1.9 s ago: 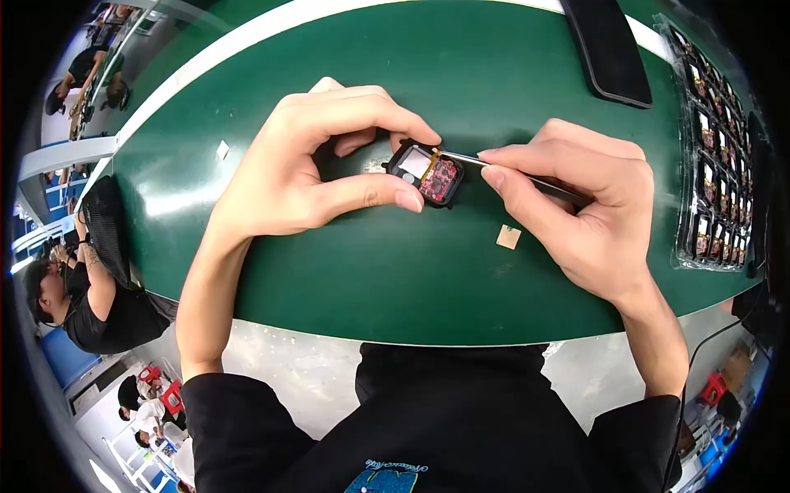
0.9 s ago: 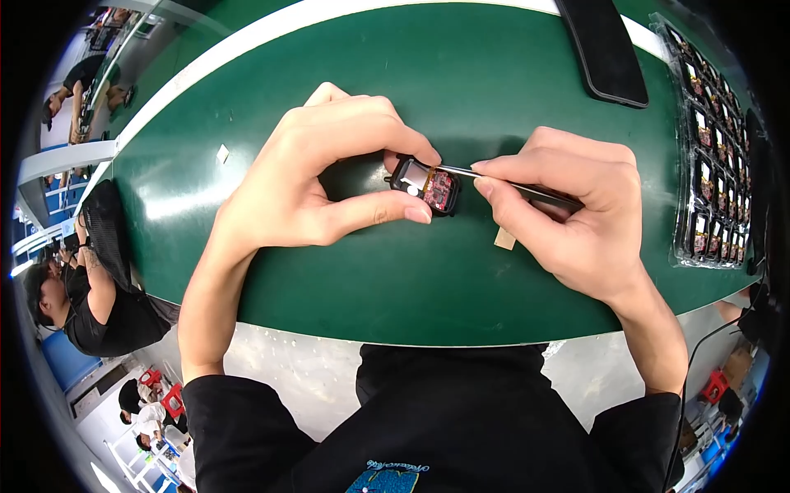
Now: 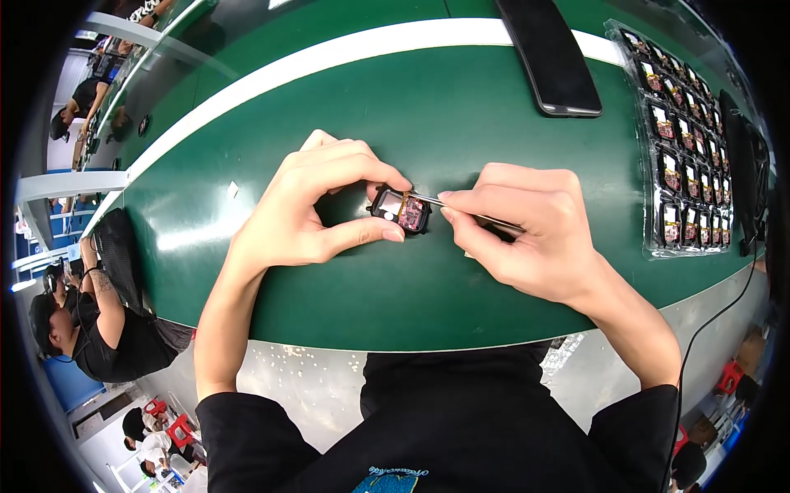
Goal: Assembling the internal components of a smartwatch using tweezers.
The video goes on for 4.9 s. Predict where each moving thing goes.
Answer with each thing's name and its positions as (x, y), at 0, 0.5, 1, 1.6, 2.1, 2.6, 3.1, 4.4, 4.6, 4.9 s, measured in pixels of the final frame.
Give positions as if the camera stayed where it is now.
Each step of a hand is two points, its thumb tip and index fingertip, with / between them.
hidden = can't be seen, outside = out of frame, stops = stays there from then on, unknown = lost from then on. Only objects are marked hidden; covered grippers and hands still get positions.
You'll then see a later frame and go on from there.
metal tweezers: (467, 212) (479, 177) (534, 336) hidden hidden hidden hidden hidden hidden hidden
open black smartwatch case: (401, 210) (385, 196) (352, 173) (412, 175) stops
clear plastic tray: hidden hidden (657, 322) (571, 260) (573, 272) (575, 284) (576, 297) (706, 116) (693, 149) (690, 154)
left hand: (392, 245)/(401, 189) (377, 224)/(379, 172) (344, 194)/(346, 149) (436, 300)/(468, 247) (494, 338)/(538, 311) (507, 339)/(549, 313) (528, 332)/(583, 305) (534, 327)/(581, 305) (531, 333)/(577, 311) (543, 339)/(572, 318)
right hand: (462, 218)/(457, 210) (468, 181)/(466, 164) (526, 342)/(531, 325) (559, 288)/(550, 295) (570, 217)/(563, 229) (571, 240)/(563, 247) (606, 325)/(600, 327) (758, 189)/(758, 193) (739, 214)/(742, 223) (720, 231)/(725, 237)

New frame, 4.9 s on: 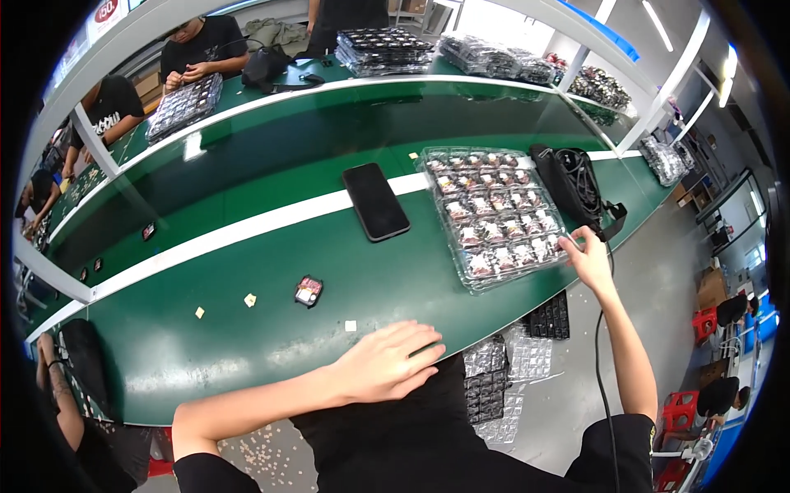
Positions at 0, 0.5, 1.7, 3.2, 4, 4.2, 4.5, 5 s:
metal tweezers: hidden hidden (536, 237) (348, 262) (349, 281) (348, 290) stops
open black smartwatch case: (309, 291) (305, 286) (504, 200) stops
open black smartwatch case: (148, 232) (148, 232) (148, 232) (243, 227) (297, 292) (303, 295) stops
left hand: (430, 372)/(440, 349) (315, 301)/(300, 271) (454, 253)/(449, 208) (249, 243)/(247, 217) (302, 318)/(301, 280) (309, 323)/(311, 282) (309, 323)/(311, 284) (309, 321)/(305, 280)
right hand: (563, 241)/(574, 241) (635, 308)/(630, 315) (520, 231)/(530, 212) (341, 264)/(337, 258) (343, 287)/(336, 275) (345, 292)/(338, 284) stops

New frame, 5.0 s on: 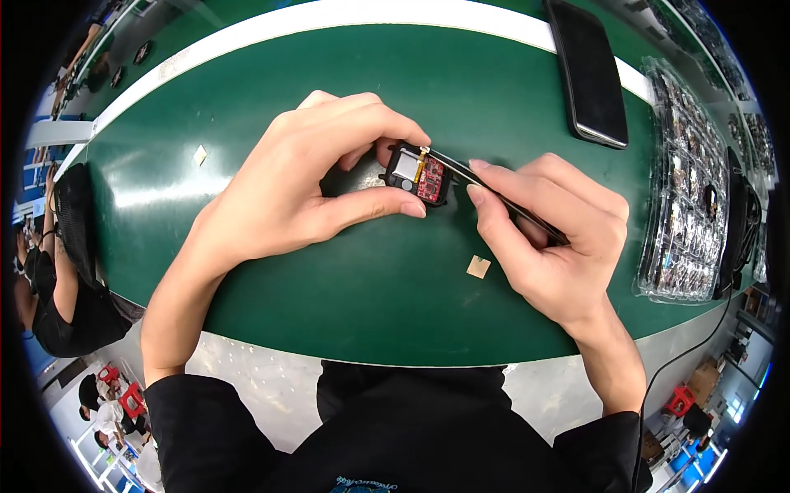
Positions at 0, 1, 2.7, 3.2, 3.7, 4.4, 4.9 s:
metal tweezers: (496, 195) (495, 221) (485, 197) (485, 201) (482, 206) (442, 195) (463, 203)
open black smartwatch case: (418, 174) (422, 190) (449, 289) (467, 292) (466, 290) (468, 229) (543, 234)
left hand: (399, 215)/(422, 140) (408, 258)/(434, 179) (394, 211)/(412, 167) (399, 210)/(409, 167) (402, 216)/(410, 169) (390, 227)/(404, 171) (382, 225)/(403, 160)
right hand: (486, 199)/(481, 177) (487, 217)/(478, 196) (481, 196)/(469, 183) (475, 199)/(461, 189) (472, 207)/(460, 196) (463, 229)/(456, 207) (434, 219)/(447, 171)

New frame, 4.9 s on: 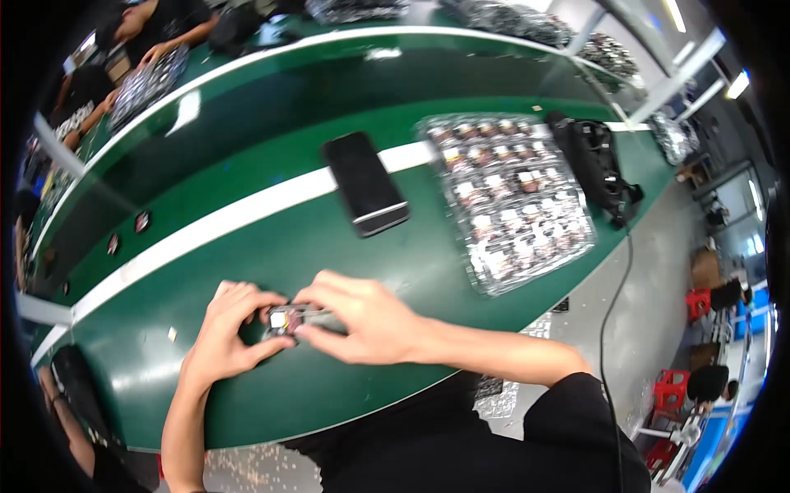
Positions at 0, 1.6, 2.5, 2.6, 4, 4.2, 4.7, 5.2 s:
metal tweezers: (318, 314) (539, 111) (318, 277) (315, 278) (326, 312) stops
open black smartwatch case: (285, 320) (527, 116) hidden hidden hidden hidden hidden hidden
open black smartwatch case: (142, 222) (159, 211) (263, 324) (263, 325) (265, 323) (265, 323) (264, 328) (264, 330)
left hand: (290, 346)/(281, 304) (160, 216)/(156, 193) (284, 340)/(274, 289) (282, 341)/(274, 289) (294, 350)/(276, 299) (293, 348)/(278, 300) (288, 360)/(277, 307) (292, 358)/(282, 310)
right hand: (307, 331)/(301, 301) (527, 115)/(535, 119) (319, 290)/(305, 278) (317, 289)/(305, 278) (322, 312)/(308, 302) (321, 314)/(308, 305) stops

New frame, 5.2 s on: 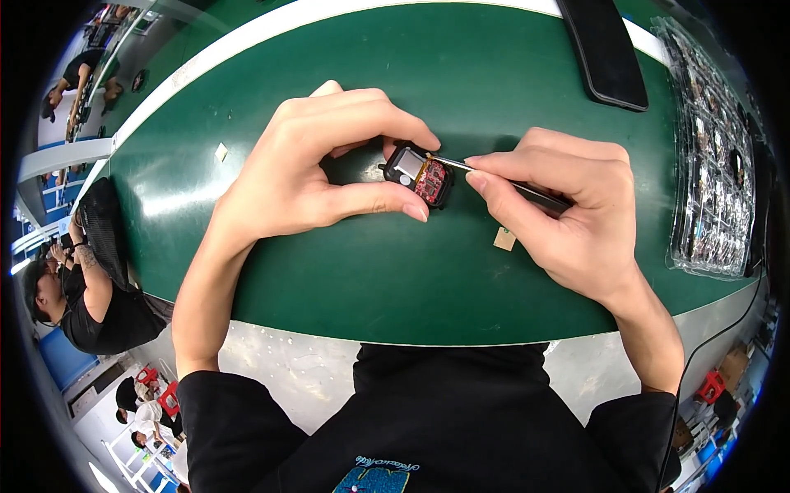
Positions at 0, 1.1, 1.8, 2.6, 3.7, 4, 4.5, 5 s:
metal tweezers: (500, 181) (499, 187) (482, 179) (736, 128) (545, 102) (496, 141) (508, 180) (502, 182)
open black smartwatch case: (418, 174) (419, 173) (431, 174) (722, 115) hidden hidden hidden hidden
open black smartwatch case: (226, 8) (226, 8) (226, 8) outside (408, 124) (412, 160) (426, 176) (423, 175)
left hand: (410, 226)/(424, 147) (414, 220)/(427, 153) (422, 223)/(439, 136) outside (417, 169)/(423, 89) (397, 196)/(421, 121) (412, 219)/(429, 141) (411, 219)/(429, 138)
right hand: (485, 181)/(475, 163) (484, 184)/(474, 173) (455, 204)/(462, 148) (722, 133)/(731, 122) (547, 122)/(529, 89) (487, 155)/(476, 124) (501, 182)/(489, 165) (494, 179)/(481, 162)

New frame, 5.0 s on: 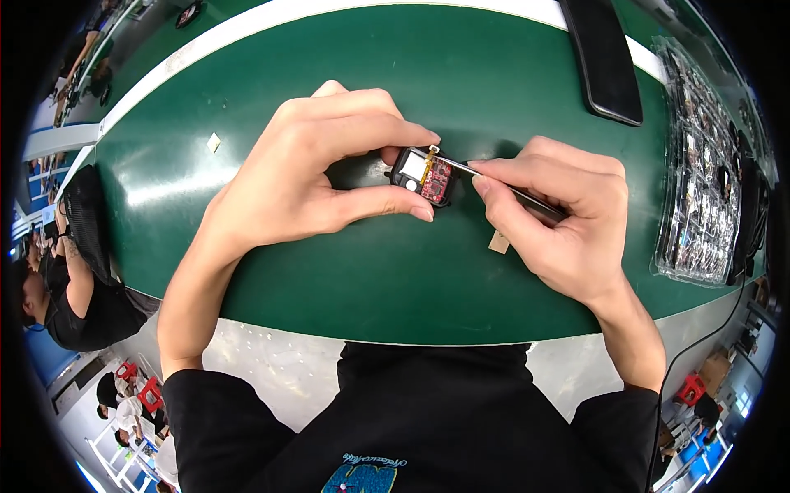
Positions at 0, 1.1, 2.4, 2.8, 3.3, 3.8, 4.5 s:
metal tweezers: (500, 186) (502, 184) (500, 191) (498, 192) (501, 195) (486, 175) (712, 158)
open black smartwatch case: (422, 175) (420, 180) (421, 188) (421, 188) (426, 187) (433, 186) (722, 166)
open black smartwatch case: (189, 14) (189, 14) (189, 14) (189, 14) (189, 14) (189, 14) outside
left hand: (408, 219)/(431, 140) (398, 223)/(421, 145) (401, 220)/(421, 158) (400, 219)/(419, 159) (404, 215)/(425, 155) (408, 225)/(440, 138) (326, 8)/outside
right hand: (492, 183)/(480, 166) (486, 183)/(476, 165) (487, 188)/(483, 178) (485, 190)/(482, 179) (495, 192)/(490, 182) (449, 213)/(462, 158) (696, 175)/(708, 157)

